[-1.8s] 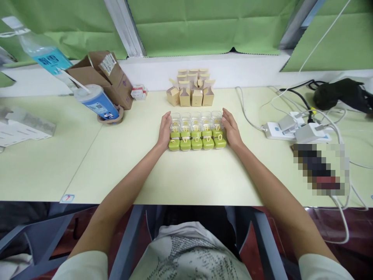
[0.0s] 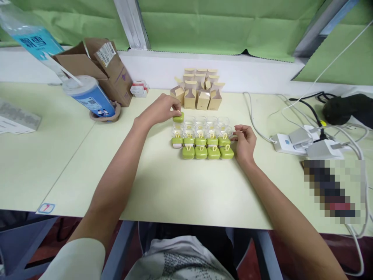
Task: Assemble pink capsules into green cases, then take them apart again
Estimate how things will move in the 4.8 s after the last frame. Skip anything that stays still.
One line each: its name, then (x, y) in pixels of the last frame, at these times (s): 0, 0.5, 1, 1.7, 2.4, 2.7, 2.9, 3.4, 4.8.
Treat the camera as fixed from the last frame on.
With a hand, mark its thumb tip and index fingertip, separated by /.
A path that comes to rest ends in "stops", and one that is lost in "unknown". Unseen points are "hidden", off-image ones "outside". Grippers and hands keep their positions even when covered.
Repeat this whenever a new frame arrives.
green case with loop: (177, 142) (177, 142) (177, 142) (177, 142) (177, 142) (177, 142) (177, 142) (174, 134) (174, 131)
left hand: (180, 113)/(180, 114) (179, 114)/(179, 113) (178, 113)/(179, 113) (178, 116)/(179, 116) (179, 120)/(180, 120) (179, 121)/(179, 118) (172, 135)/(173, 133) (174, 126)/(172, 128) (169, 126)/(171, 126)

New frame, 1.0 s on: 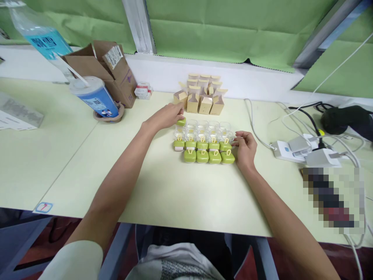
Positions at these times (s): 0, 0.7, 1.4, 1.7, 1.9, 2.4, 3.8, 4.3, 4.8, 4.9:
green case with loop: (179, 145) (179, 145) (179, 145) (179, 145) (179, 145) (177, 137) (177, 134) (176, 134) (179, 137) (179, 136)
left hand: (181, 116)/(182, 116) (180, 119)/(181, 119) (182, 123)/(182, 123) (181, 124)/(182, 121) (175, 138)/(175, 136) (177, 129)/(175, 131) (171, 129)/(173, 129) (169, 134)/(171, 131) (175, 142)/(179, 132) (175, 145)/(177, 134)

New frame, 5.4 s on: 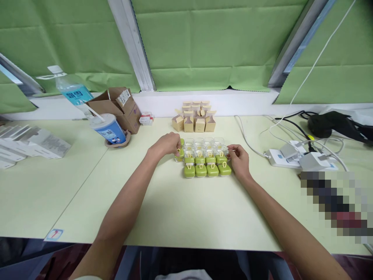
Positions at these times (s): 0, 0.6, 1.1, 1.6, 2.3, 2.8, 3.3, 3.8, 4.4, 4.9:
green case with loop: (189, 160) (189, 160) (189, 160) (189, 160) (189, 154) (190, 137) (190, 140) (190, 140) stops
left hand: (175, 155)/(175, 152) (178, 159)/(186, 135) (187, 152)/(190, 148) (186, 152)/(190, 153) (186, 145)/(190, 150) (186, 132)/(194, 135) (186, 134)/(192, 136) (187, 134)/(192, 138) (189, 136)/(196, 136) (191, 140)/(193, 138)

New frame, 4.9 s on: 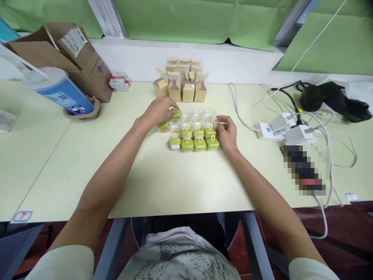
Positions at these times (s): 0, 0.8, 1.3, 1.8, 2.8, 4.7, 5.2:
green case with loop: (175, 144) (175, 144) (175, 144) (175, 144) (174, 144) (174, 122) hidden
left hand: (176, 110)/(179, 108) (171, 111)/(171, 110) (171, 134)/(176, 107) (167, 135)/(175, 105) (171, 145)/(174, 137) (171, 126)/(170, 125) unknown
right hand: (217, 120)/(217, 119) (215, 118)/(215, 108) (214, 118)/(214, 111) (215, 117)/(216, 108) (217, 117)/(218, 112) stops

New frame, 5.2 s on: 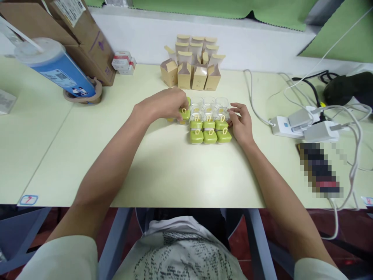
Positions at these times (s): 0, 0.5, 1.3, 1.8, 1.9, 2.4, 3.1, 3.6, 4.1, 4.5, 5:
green case with loop: (196, 124) (196, 124) (196, 124) (197, 127) (197, 125) (197, 86) (199, 97) (198, 100) (197, 101) (198, 104) hidden

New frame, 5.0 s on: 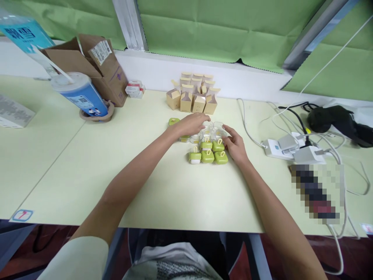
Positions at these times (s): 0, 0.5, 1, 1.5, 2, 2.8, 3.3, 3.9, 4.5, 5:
green case with loop: (195, 157) (195, 157) (195, 157) (195, 157) (195, 157) (199, 137) (199, 131) (199, 134) (198, 137) (197, 137)
left hand: (204, 127)/(209, 123) (202, 127)/(209, 123) (203, 127)/(209, 124) (203, 126)/(208, 124) (207, 126)/(208, 126) (195, 143)/(199, 136) (196, 136)/(197, 131) (195, 140)/(194, 135) (193, 139)/(195, 136) (193, 138)/(192, 139)

